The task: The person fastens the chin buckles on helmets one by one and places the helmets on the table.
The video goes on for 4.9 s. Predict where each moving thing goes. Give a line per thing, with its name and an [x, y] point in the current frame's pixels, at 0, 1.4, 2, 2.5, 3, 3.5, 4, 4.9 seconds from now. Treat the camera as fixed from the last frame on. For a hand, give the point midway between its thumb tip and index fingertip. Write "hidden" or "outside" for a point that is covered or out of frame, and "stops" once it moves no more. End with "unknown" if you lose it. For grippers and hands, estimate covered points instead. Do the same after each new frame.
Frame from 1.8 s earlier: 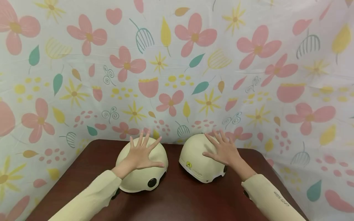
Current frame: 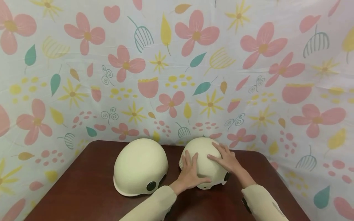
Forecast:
left hand: [209, 165] [198, 159] [200, 157] [201, 158] [201, 158] [196, 156] [194, 157] [193, 159]
right hand: [216, 149] [216, 162] [218, 148] [219, 150] [220, 153] [219, 158] [217, 158] [213, 154]

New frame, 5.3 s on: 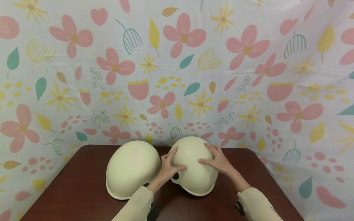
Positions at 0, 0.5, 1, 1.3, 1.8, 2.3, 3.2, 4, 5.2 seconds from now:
cream helmet with chin strap: [193, 165] [190, 163] [185, 158] [185, 158] [187, 158] [190, 158] [190, 157] [186, 155] [183, 158]
left hand: [188, 156] [189, 151] [189, 149] [188, 149] [190, 148] [191, 148] [185, 151] [190, 149] [192, 152]
right hand: [208, 151] [210, 150] [208, 150] [207, 148] [200, 141] [204, 141] [206, 140] [204, 141] [192, 136]

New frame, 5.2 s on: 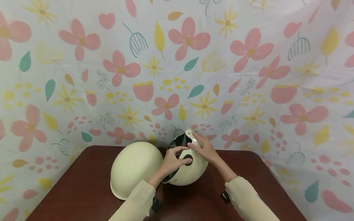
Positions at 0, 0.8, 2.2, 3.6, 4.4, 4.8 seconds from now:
left hand: [196, 153] [195, 153] [189, 162] [185, 170] [189, 172] [189, 172]

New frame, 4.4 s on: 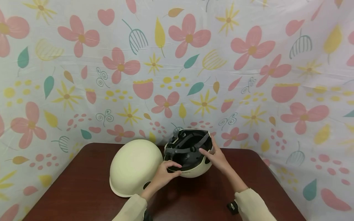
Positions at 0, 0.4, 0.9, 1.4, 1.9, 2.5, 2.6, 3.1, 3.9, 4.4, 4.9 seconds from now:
cream helmet with chin strap: [189, 153] [189, 154] [192, 154] [196, 156] [196, 161] [195, 161] [196, 161] stops
left hand: [188, 170] [188, 170] [186, 168] [183, 160] [179, 155] [178, 156] [178, 156] [179, 157] [177, 146] [178, 146] [178, 149]
right hand: [213, 141] [209, 151] [213, 160] [218, 165] [221, 165] [219, 162] [218, 160] [204, 156] [182, 166] [183, 167] [187, 168]

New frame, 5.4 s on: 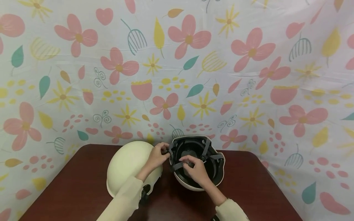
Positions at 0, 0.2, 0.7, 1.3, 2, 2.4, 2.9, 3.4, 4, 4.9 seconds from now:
left hand: [176, 150] [175, 149] [172, 146] [173, 144] [178, 146] [181, 150] [184, 154] [187, 154] [186, 153] [189, 166]
right hand: [187, 162] [189, 160] [188, 160] [186, 160] [190, 156] [192, 149] [191, 152] [189, 155] [189, 153] [202, 157]

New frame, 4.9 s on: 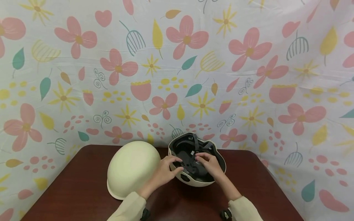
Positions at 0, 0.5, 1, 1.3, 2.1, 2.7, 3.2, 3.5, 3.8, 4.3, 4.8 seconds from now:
cream helmet with chin strap: [196, 160] [196, 160] [195, 160] [195, 160] [195, 161] [192, 160] [188, 162] [188, 162] [189, 164] stops
left hand: [189, 165] [190, 171] [187, 168] [185, 166] [180, 162] [177, 157] [179, 155] [181, 158] [182, 161] [178, 163] [179, 163]
right hand: [201, 156] [206, 155] [212, 153] [219, 151] [221, 153] [219, 157] [214, 165] [214, 166] [214, 166] [215, 164] [218, 163]

